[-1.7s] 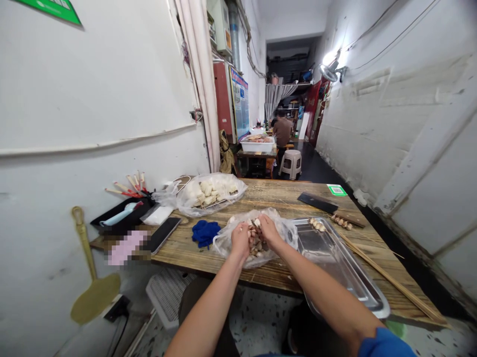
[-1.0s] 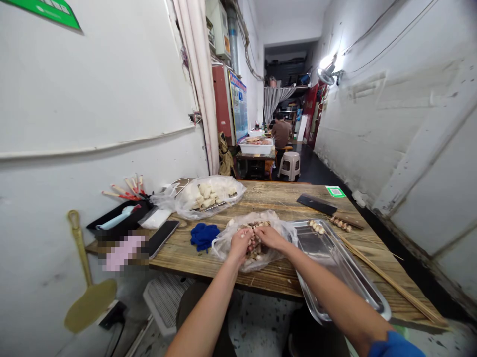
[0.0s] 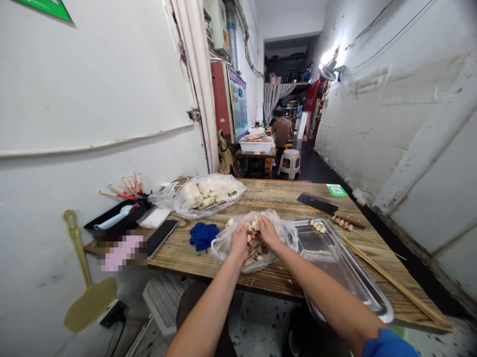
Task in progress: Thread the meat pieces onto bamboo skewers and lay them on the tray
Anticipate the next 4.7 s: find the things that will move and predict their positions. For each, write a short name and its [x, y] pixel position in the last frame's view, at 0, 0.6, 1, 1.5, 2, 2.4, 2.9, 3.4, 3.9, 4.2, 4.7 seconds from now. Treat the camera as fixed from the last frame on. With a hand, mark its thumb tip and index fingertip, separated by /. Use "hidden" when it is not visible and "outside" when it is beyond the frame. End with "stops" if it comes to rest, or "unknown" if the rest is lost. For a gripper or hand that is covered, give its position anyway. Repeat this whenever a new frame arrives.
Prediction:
left hand: [251, 223]/[252, 227] [252, 222]/[253, 227] [252, 224]/[253, 229] [251, 222]/[253, 227] [251, 223]/[250, 229] [251, 225]/[251, 227] [256, 227]/[254, 229] [255, 224]/[254, 229] [255, 220]/[252, 224] [259, 227]/[255, 229] [255, 235]/[254, 236]
right hand: [260, 219]/[256, 225] [257, 222]/[253, 227] [256, 225]/[251, 228] [258, 224]/[257, 228] [257, 223]/[260, 228] [261, 224]/[265, 228] [259, 222]/[259, 226] [255, 230]/[252, 229] [255, 227]/[254, 226] [255, 233]/[259, 231] [263, 237]/[264, 237]

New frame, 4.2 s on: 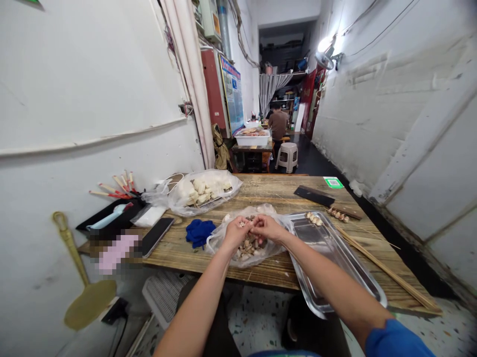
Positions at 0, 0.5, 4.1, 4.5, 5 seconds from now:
left hand: [253, 223]/[250, 225] [249, 231]/[248, 232] [388, 275]/[385, 281] [393, 276]/[389, 281] unknown

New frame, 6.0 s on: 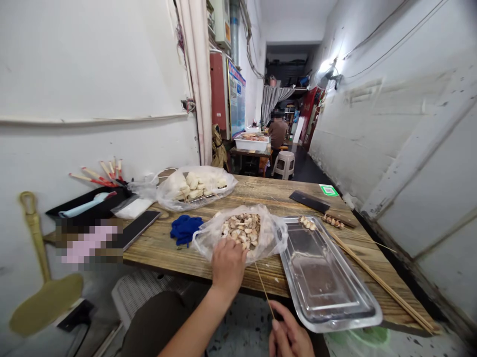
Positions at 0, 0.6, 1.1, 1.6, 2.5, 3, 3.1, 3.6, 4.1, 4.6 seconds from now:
thin bamboo skewer: [267, 297] [269, 300] [274, 298] [276, 294] [266, 288] [258, 285] [258, 285] [259, 270] [253, 262] [254, 250]
left hand: [246, 250]/[244, 252] [250, 250]/[246, 249] [252, 249]/[248, 250] [254, 247]/[256, 251] [246, 240]/[247, 233] [240, 237]/[242, 233] [241, 238]/[242, 234] [240, 236]/[242, 235] [240, 238]/[239, 233] [236, 236]/[236, 232]
right hand: [275, 319]/[266, 304] [275, 317]/[264, 303] [279, 316]/[268, 300] [281, 310]/[275, 289] [264, 295]/[258, 275] [260, 293]/[252, 272] [259, 292]/[252, 272] [251, 261]/[250, 257] [242, 237]/[240, 239] [245, 237]/[244, 240]

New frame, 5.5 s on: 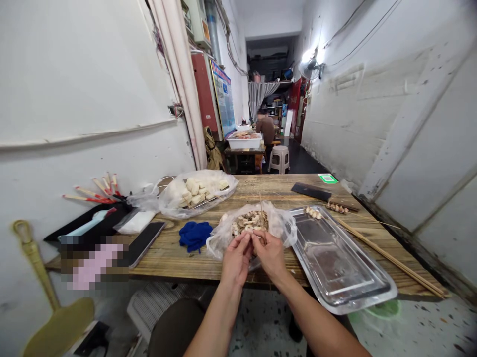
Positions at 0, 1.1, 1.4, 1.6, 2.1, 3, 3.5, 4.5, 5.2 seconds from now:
thin bamboo skewer: [265, 245] [283, 232] [302, 259] [319, 304] [297, 283] [275, 257] [274, 258] [278, 260] [290, 291]
pale fatty meat piece: hidden hidden hidden hidden [269, 250] [261, 236] stops
left hand: [249, 236]/[247, 233] [252, 239]/[254, 236] [266, 245]/[262, 247] [265, 241]/[265, 244] [269, 255]/[268, 246] [263, 240]/[260, 231] [263, 236]/[263, 233] [263, 237]/[260, 231] [258, 235]/[258, 230]
right hand: [255, 236]/[251, 233] [272, 222]/[272, 228] [287, 238]/[284, 248] [300, 269]/[292, 274] [281, 265]/[276, 260] [265, 241]/[262, 246] [261, 241]/[258, 247] [268, 240]/[265, 245] [281, 280]/[269, 270]

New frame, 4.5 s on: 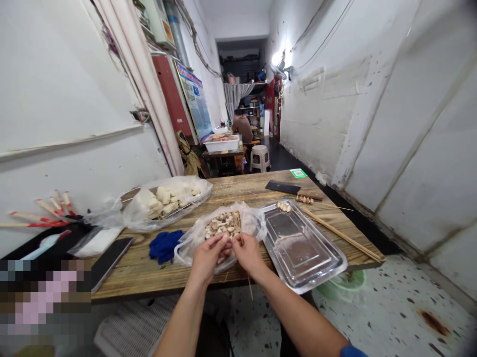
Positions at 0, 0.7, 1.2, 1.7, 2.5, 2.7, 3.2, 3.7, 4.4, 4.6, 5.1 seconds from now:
thin bamboo skewer: [244, 258] [253, 284] [254, 285] [255, 285] [259, 283] [259, 283] [259, 283] [257, 284] [251, 287] [251, 287] [256, 297]
pale fatty meat piece: [228, 239] [228, 236] [231, 241] [231, 241] [233, 241] [234, 241] [235, 241] [234, 241] [233, 242] [237, 244] [240, 251]
left hand: [229, 239]/[228, 233] [225, 237]/[226, 233] [226, 238]/[227, 235] [226, 239]/[228, 237] [229, 238]/[230, 236] [231, 238]/[232, 236] [232, 238]/[232, 237] [229, 237]/[230, 236] [228, 237]/[230, 236] [233, 239]/[234, 238] [237, 247]/[240, 244]
right hand: [235, 241]/[232, 246] [244, 276]/[235, 269] [249, 276]/[240, 266] [250, 275]/[240, 265] [254, 274]/[243, 264] [254, 274]/[243, 264] [253, 272]/[241, 266] [247, 269]/[237, 268] [240, 274]/[231, 274] [240, 269]/[231, 273] [243, 253]/[237, 261]

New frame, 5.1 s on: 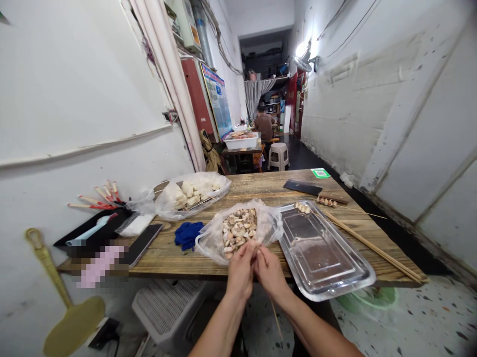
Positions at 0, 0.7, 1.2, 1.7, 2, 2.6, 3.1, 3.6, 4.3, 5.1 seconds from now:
thin bamboo skewer: [269, 295] [283, 305] [281, 303] [272, 268] [260, 262] [251, 263] [252, 262] [254, 260] [255, 257] [254, 253]
pale fatty meat piece: [255, 247] [264, 263] [262, 262] [265, 237] [253, 234] [251, 235] [253, 233] [247, 232] stops
small pale meat piece: hidden hidden hidden [247, 238] [245, 240] [243, 240] [234, 230] [238, 233] stops
left hand: [252, 243]/[255, 240] [240, 240]/[243, 238] [243, 248]/[246, 241] [248, 241]/[250, 244] [246, 243]/[248, 243] [244, 242]/[248, 247] [236, 235]/[241, 229] [238, 234]/[238, 236] stops
right hand: [258, 250]/[252, 256] [265, 269]/[260, 280] [263, 268]/[259, 278] [261, 247]/[258, 241] [249, 236]/[249, 243] [249, 232]/[251, 239] [250, 230]/[253, 239] [242, 237]/[243, 236] stops

